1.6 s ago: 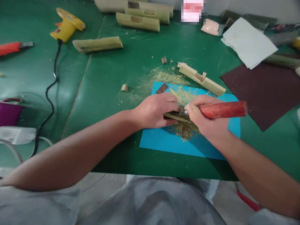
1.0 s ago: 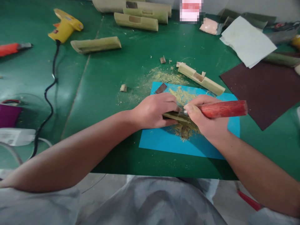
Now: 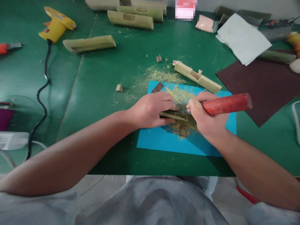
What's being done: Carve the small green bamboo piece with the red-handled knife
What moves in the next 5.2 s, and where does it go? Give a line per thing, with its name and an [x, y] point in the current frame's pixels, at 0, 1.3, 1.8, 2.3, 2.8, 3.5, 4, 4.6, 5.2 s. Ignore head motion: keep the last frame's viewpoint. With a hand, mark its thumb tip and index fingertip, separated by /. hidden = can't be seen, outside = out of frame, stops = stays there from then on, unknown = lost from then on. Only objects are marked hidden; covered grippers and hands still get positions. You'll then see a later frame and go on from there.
red-handled carving knife: [219, 106] [221, 106] [221, 106] [221, 110] [218, 108] [227, 109] [223, 106] [221, 106] [225, 105]
right hand: [187, 99]/[194, 112] [189, 99]/[195, 113] [185, 101]/[196, 114] [187, 101]/[194, 116] [183, 102]/[193, 117] [195, 98]/[198, 114] [187, 100]/[199, 114] [189, 99]/[197, 113] [189, 100]/[199, 114]

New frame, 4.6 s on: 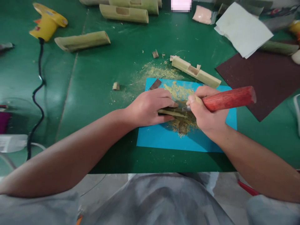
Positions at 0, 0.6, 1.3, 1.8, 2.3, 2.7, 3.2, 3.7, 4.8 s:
red-handled carving knife: [221, 101] [226, 99] [213, 103] [189, 118] [165, 93] [140, 69] [135, 78] [134, 95] [143, 105]
small green bamboo piece: [176, 112] [177, 112] [176, 113] [172, 113] [178, 112] [177, 111] [172, 106] [170, 105] [172, 107]
left hand: [174, 116]/[175, 109] [174, 116]/[175, 110] [175, 118]/[175, 109] [177, 123]/[180, 98] unknown
right hand: [188, 94]/[196, 109] [188, 95]/[199, 109] [179, 101]/[184, 108] [171, 106]/[178, 107] [174, 107]/[186, 96] [186, 115]/[191, 111] [180, 112]/[186, 110] [171, 109]/[177, 106] [169, 108]/[173, 109]

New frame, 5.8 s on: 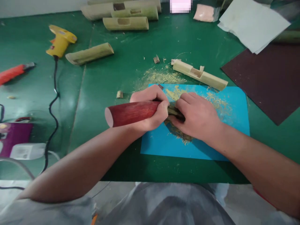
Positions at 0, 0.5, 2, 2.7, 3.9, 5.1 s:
red-handled carving knife: [139, 111] [147, 83] [137, 81] [145, 88] [146, 85] [153, 97]
left hand: [168, 102]/[167, 108] [177, 85]/[161, 98] [170, 79]/[161, 96] [174, 84]/[166, 100] [173, 88]/[166, 100] [177, 94]/[171, 104]

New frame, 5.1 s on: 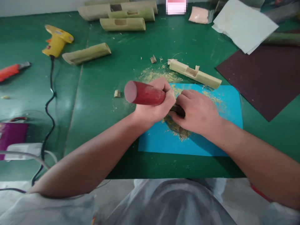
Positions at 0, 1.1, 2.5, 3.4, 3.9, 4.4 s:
red-handled carving knife: [150, 95] [146, 91] [147, 87] [115, 74] [110, 69] [133, 80]
small green bamboo piece: [174, 108] [174, 107] [173, 106] [170, 104] [166, 102] [167, 102]
blue paper sheet: [191, 119] [191, 119] [191, 119] [190, 120] [182, 120] [182, 119]
left hand: [172, 92]/[167, 102] [172, 91]/[165, 101] [173, 90]/[165, 100] [151, 67]/[148, 84] [145, 68]/[146, 80] [160, 79]/[153, 93]
right hand: [172, 110]/[176, 108] [172, 110]/[177, 110] [171, 109]/[176, 108] [178, 126]/[177, 89] [167, 123]/[168, 87] [168, 108]/[173, 104]

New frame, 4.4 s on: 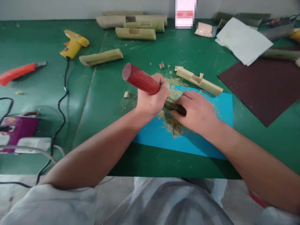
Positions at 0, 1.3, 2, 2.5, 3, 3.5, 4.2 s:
left hand: [169, 84]/[162, 96] [170, 90]/[167, 98] [168, 91]/[164, 98] [171, 94]/[165, 102] [172, 87]/[166, 97] [169, 93]/[164, 101] [172, 89]/[166, 97]

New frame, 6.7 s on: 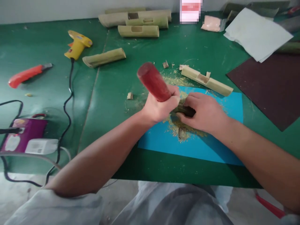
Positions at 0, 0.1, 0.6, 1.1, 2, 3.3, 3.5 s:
red-handled carving knife: [157, 87] [149, 80] [154, 83] [156, 83] [160, 86] [156, 86] [158, 87]
left hand: [176, 98]/[171, 105] [174, 94]/[170, 102] [178, 90]/[171, 100] [177, 98]/[171, 105] [177, 99]/[172, 105] [178, 94]/[171, 101] [178, 97]/[173, 103]

